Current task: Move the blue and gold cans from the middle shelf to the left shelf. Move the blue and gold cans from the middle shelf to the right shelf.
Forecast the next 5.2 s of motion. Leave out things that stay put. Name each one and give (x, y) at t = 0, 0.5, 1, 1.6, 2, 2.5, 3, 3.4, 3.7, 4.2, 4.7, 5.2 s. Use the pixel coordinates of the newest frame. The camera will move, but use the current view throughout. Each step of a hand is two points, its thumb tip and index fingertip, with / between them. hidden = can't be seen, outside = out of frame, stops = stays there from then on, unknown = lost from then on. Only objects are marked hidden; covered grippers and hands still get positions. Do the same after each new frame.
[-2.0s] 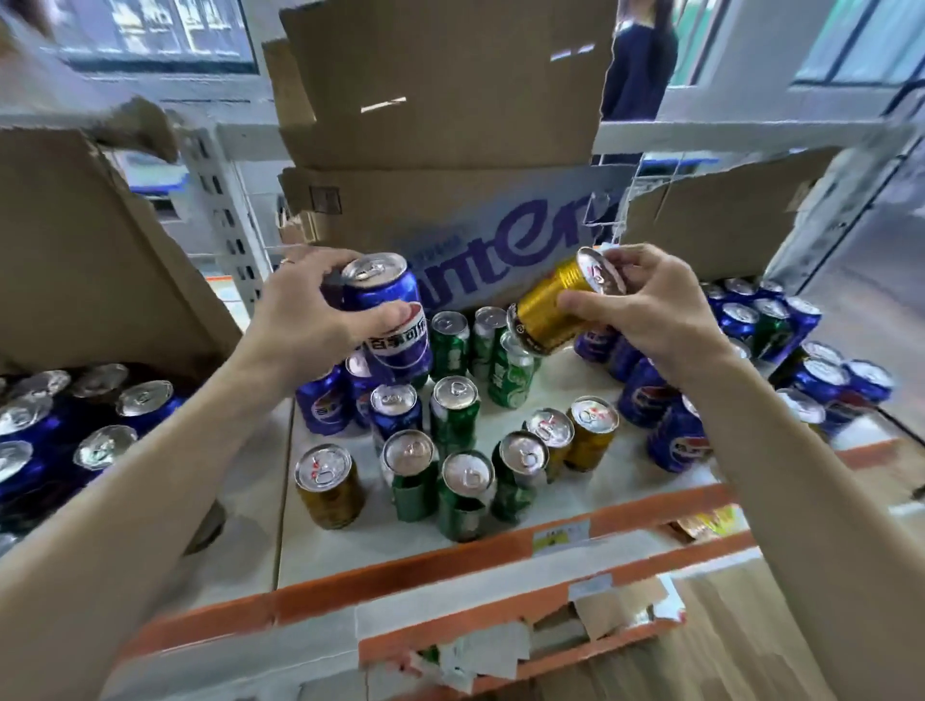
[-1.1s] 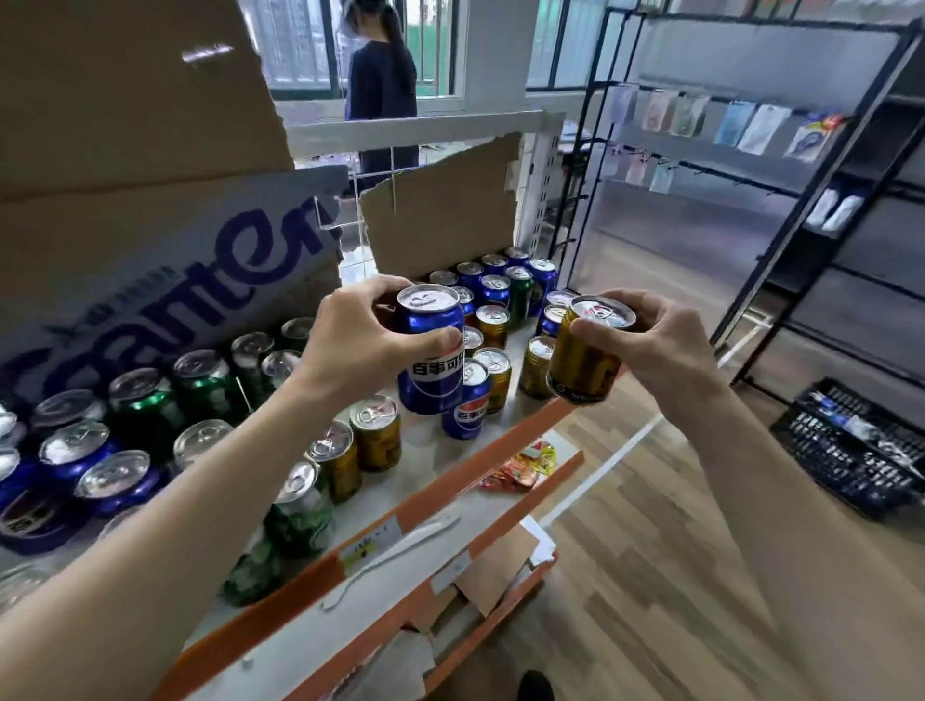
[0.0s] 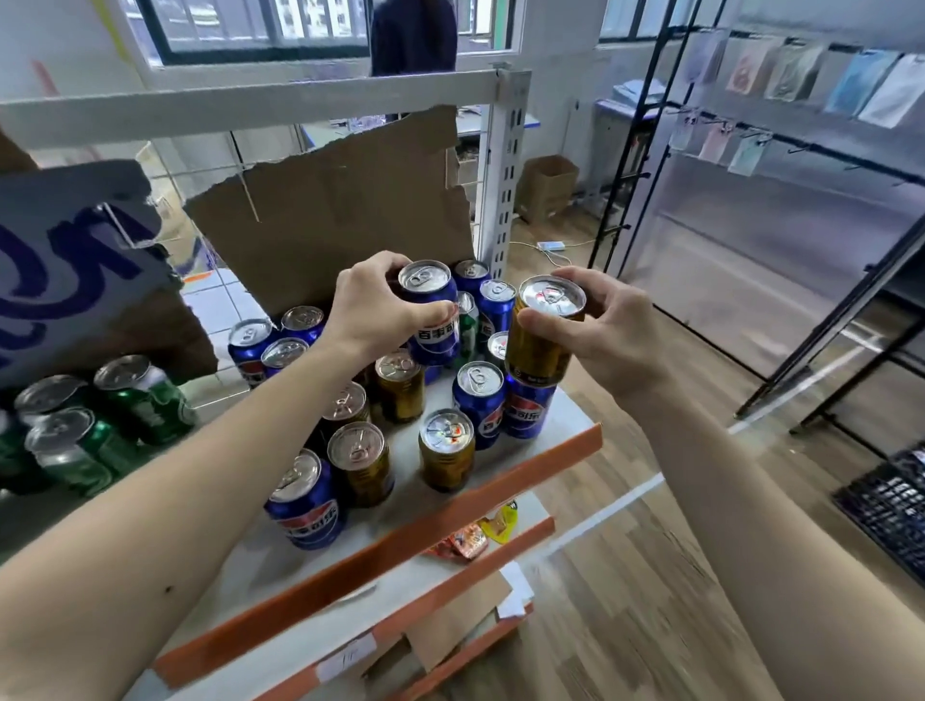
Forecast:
blue Pepsi can: (429, 311) (452, 331) (449, 354) (449, 354) hidden hidden hidden hidden hidden hidden hidden hidden
gold can: (543, 330) (540, 319) (535, 332) (489, 337) (277, 384) outside hidden hidden hidden hidden hidden hidden
left hand: (453, 307)/(416, 271) (471, 337)/(437, 297) (462, 368)/(443, 331) (395, 356)/(375, 307) (166, 453)/(151, 395) outside unknown
right hand: (522, 321)/(548, 280) (523, 308)/(546, 271) (517, 325)/(541, 288) (465, 330)/(489, 286) (228, 383)/(273, 314) outside unknown

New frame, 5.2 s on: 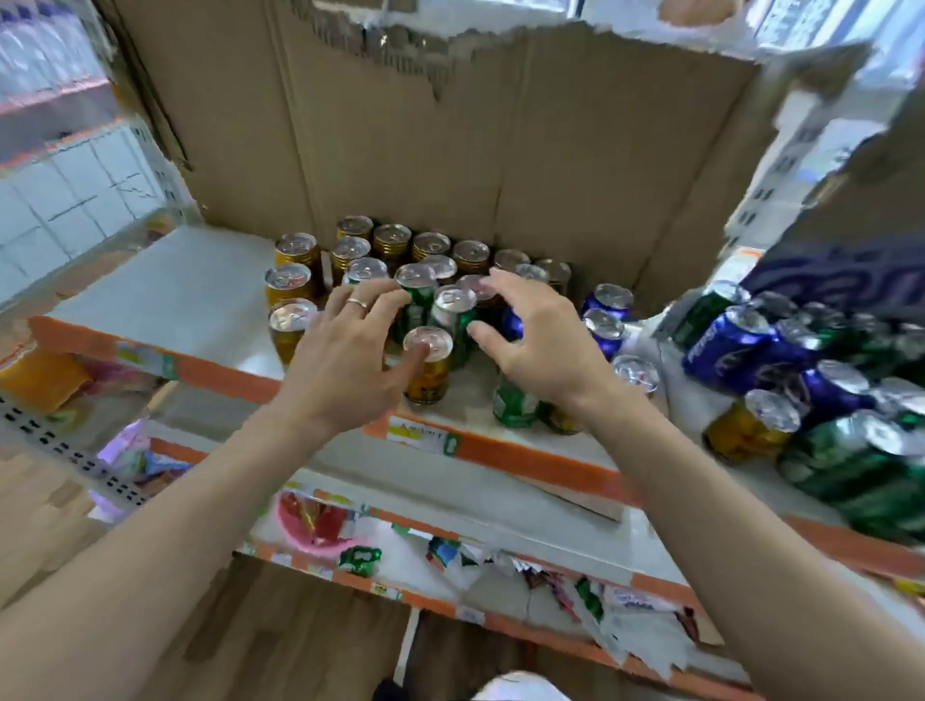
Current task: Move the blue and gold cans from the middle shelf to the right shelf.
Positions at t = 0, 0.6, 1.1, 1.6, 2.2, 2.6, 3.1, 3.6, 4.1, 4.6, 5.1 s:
blue Pepsi can: (831, 393) (831, 393) (831, 393) (831, 393) (837, 385) (850, 373) outside outside outside outside outside
left hand: (423, 342)/(401, 295) outside/(883, 399) outside (903, 410)/(869, 361) (882, 394)/(844, 363) (884, 389)/(870, 355) outside outside outside outside outside
right hand: (472, 329)/(484, 280) outside outside outside outside outside outside outside outside outside outside

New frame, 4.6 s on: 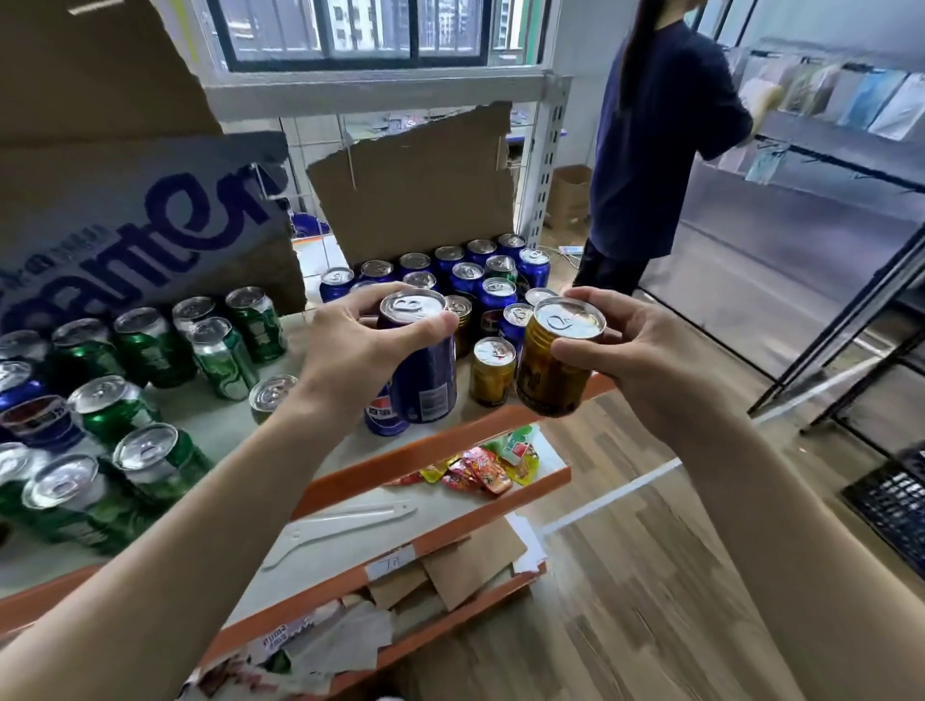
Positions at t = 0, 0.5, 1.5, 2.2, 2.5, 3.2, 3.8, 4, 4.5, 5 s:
blue Pepsi can: (419, 357) (485, 294) (460, 316) (460, 329) hidden hidden hidden hidden hidden hidden
gold can: (558, 357) (610, 294) (548, 254) (536, 266) (471, 272) outside outside outside outside outside
left hand: (454, 319)/(420, 291) (516, 264)/(495, 246) (484, 306)/(449, 279) (484, 318)/(456, 313) (420, 329)/(380, 317) outside outside outside outside outside
right hand: (559, 360)/(560, 299) (614, 288)/(614, 256) (551, 256)/(537, 222) (533, 277)/(514, 238) (467, 280)/(442, 239) outside outside outside outside outside

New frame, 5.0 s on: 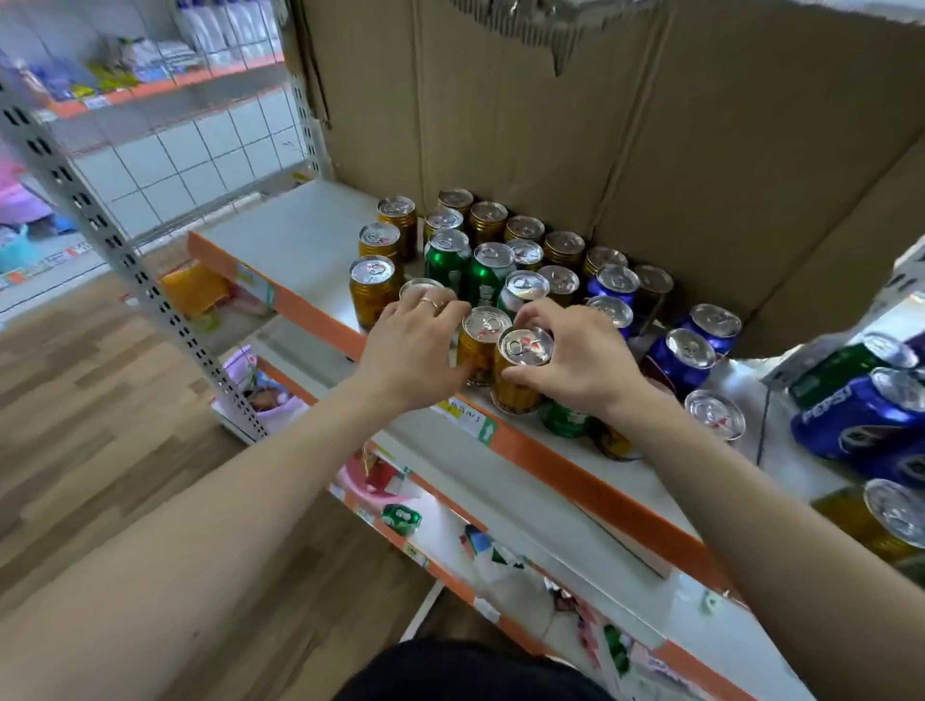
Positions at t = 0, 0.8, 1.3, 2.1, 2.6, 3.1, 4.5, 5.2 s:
gold can: (874, 520) (874, 520) (874, 520) (874, 520) (874, 520) (874, 520) outside outside
left hand: (474, 355)/(465, 302) (463, 352)/(474, 310) (550, 329)/(548, 272) outside outside outside outside outside
right hand: (499, 373)/(516, 321) (511, 362)/(529, 335) (593, 349)/(612, 294) outside outside outside outside outside

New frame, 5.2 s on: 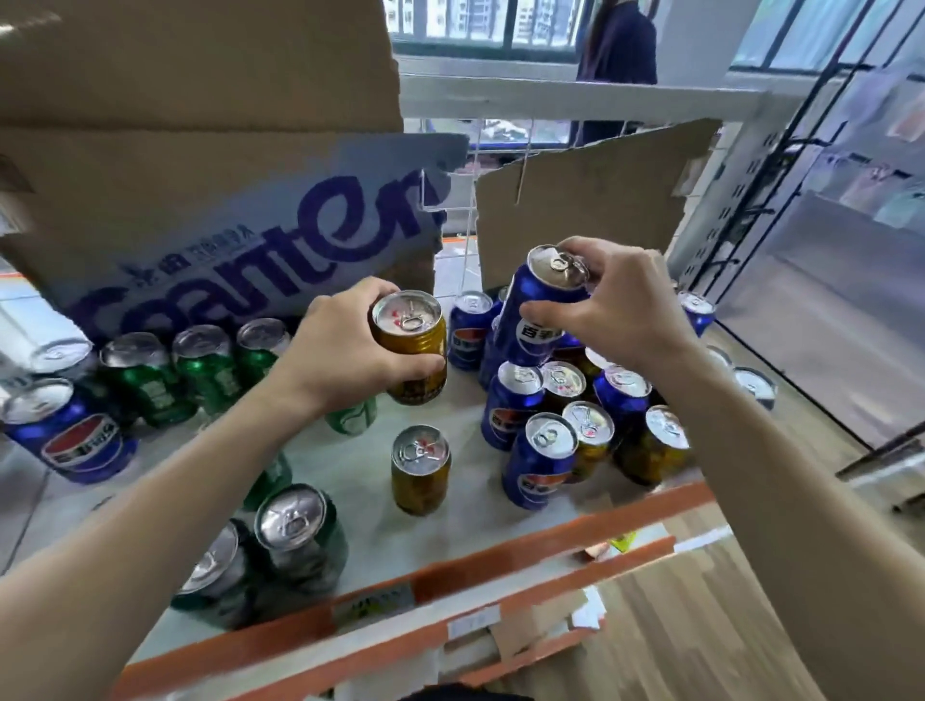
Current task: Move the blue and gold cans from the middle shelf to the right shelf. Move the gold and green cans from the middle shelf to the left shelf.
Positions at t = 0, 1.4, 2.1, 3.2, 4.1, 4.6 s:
gold can: (410, 347) (336, 353) outside outside outside outside
blue Pepsi can: (65, 431) (65, 431) (65, 431) (65, 431) (65, 431) (67, 412)
left hand: (447, 367)/(410, 299) (372, 363)/(323, 307) outside outside outside (102, 436)/(85, 392)
right hand: (521, 308)/(551, 254) (381, 317)/(371, 266) outside outside (6, 451)/(23, 379) (269, 424)/(280, 365)

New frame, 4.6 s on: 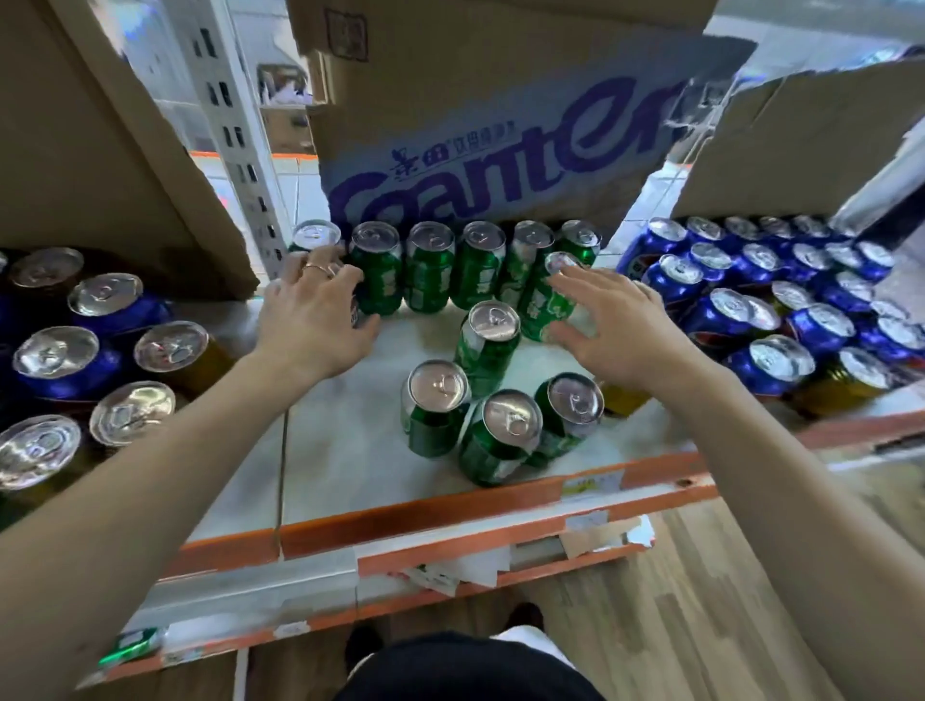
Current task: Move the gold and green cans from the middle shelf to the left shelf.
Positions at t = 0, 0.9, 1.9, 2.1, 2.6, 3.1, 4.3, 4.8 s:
blue Pepsi can: (330, 289) (398, 300) (778, 322) (869, 355) (850, 399) (804, 384) hidden hidden
gold can: (624, 397) (632, 349) outside outside outside outside (766, 360) (269, 516)
left hand: (377, 314)/(353, 273) (434, 310)/(396, 229) (876, 327)/(829, 251) outside/(919, 293) outside/(880, 362) (870, 398)/(823, 353) (653, 406)/(570, 339) (85, 625)/outside
right hand: (547, 319)/(545, 266) (611, 361)/(647, 293) outside outside outside outside (734, 372)/(733, 271) (237, 545)/(249, 379)

